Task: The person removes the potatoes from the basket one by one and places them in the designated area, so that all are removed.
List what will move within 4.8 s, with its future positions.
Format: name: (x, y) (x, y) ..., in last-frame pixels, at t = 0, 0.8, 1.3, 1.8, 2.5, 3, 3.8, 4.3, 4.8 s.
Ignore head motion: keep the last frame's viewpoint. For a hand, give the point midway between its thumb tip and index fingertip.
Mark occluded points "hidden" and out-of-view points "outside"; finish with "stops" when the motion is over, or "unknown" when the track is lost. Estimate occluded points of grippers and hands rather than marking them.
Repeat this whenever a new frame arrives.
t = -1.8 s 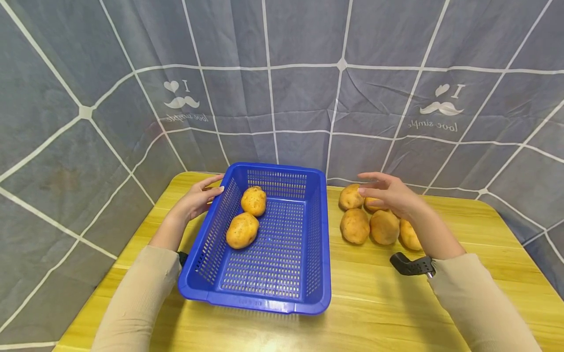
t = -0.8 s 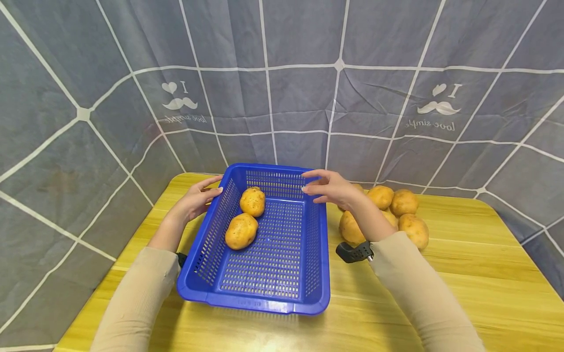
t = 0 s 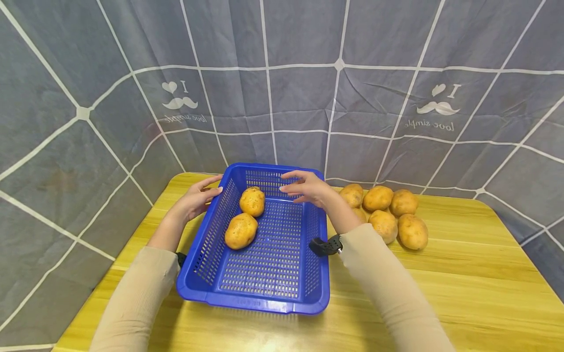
yellow potato with dark spots: (252, 202) (252, 202) (253, 202) (252, 201) (251, 202) (248, 199) (242, 191) stops
right hand: (279, 185) (256, 191) (252, 192) (249, 193) (246, 194) (244, 191) (240, 182) stops

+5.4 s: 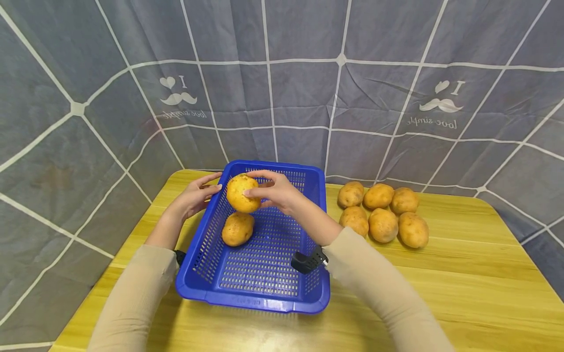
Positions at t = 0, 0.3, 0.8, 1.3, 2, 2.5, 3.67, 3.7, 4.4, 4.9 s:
yellow potato with dark spots: (244, 194) (245, 197) (250, 204) (259, 210) (275, 216) (289, 219) (323, 228) (323, 228) (337, 231) (349, 236)
right hand: (242, 184) (243, 187) (249, 194) (259, 201) (276, 206) (290, 211) (325, 219) (326, 220) (338, 223) (350, 227)

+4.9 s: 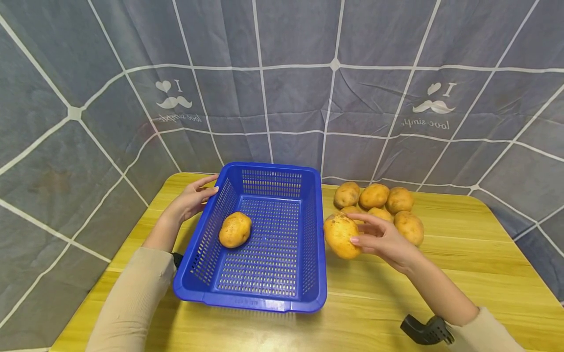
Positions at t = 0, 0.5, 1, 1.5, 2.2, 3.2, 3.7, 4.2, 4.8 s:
yellow potato with dark spots: (344, 237) (353, 244) (358, 253) (359, 260) stops
right hand: (345, 228) (355, 235) (360, 244) (361, 251) (360, 253) (361, 253) (364, 250) (368, 244) (361, 232)

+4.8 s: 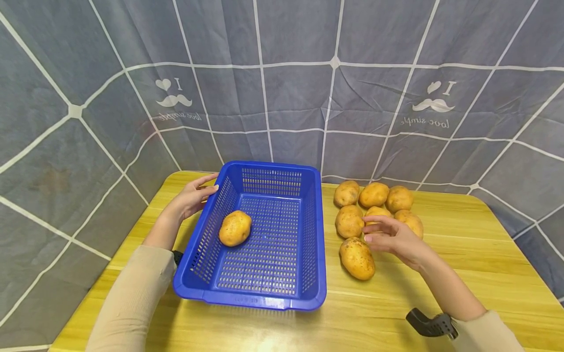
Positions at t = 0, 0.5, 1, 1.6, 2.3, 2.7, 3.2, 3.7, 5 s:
right hand: (361, 230) (345, 219) (327, 207) (298, 196) (266, 194) (246, 204) (237, 217) (233, 222) (225, 227)

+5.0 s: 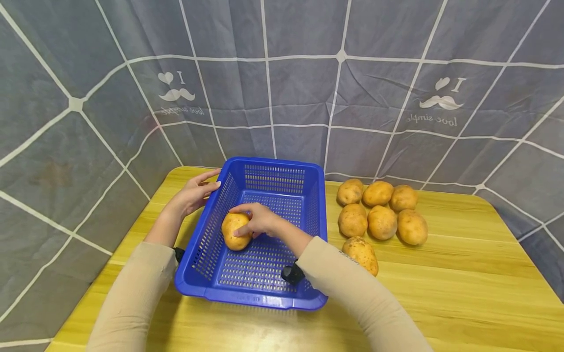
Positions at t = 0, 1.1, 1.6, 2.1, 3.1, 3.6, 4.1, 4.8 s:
smooth yellow potato: (236, 231) (229, 233) (228, 239) (233, 239) (258, 240) (282, 238) (303, 238) (323, 240)
right hand: (227, 224) (222, 225) (220, 230) (226, 230) (253, 230) (277, 228) (299, 229) (321, 230)

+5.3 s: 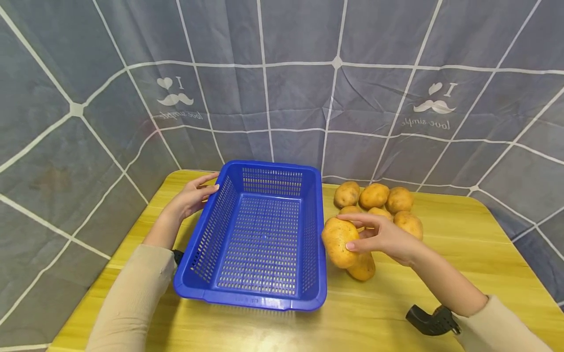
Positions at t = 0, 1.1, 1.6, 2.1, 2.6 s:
smooth yellow potato: (340, 242) (386, 255) (394, 258) (390, 261) (389, 261)
right hand: (340, 233) (385, 244) (394, 248) (390, 253) (388, 253)

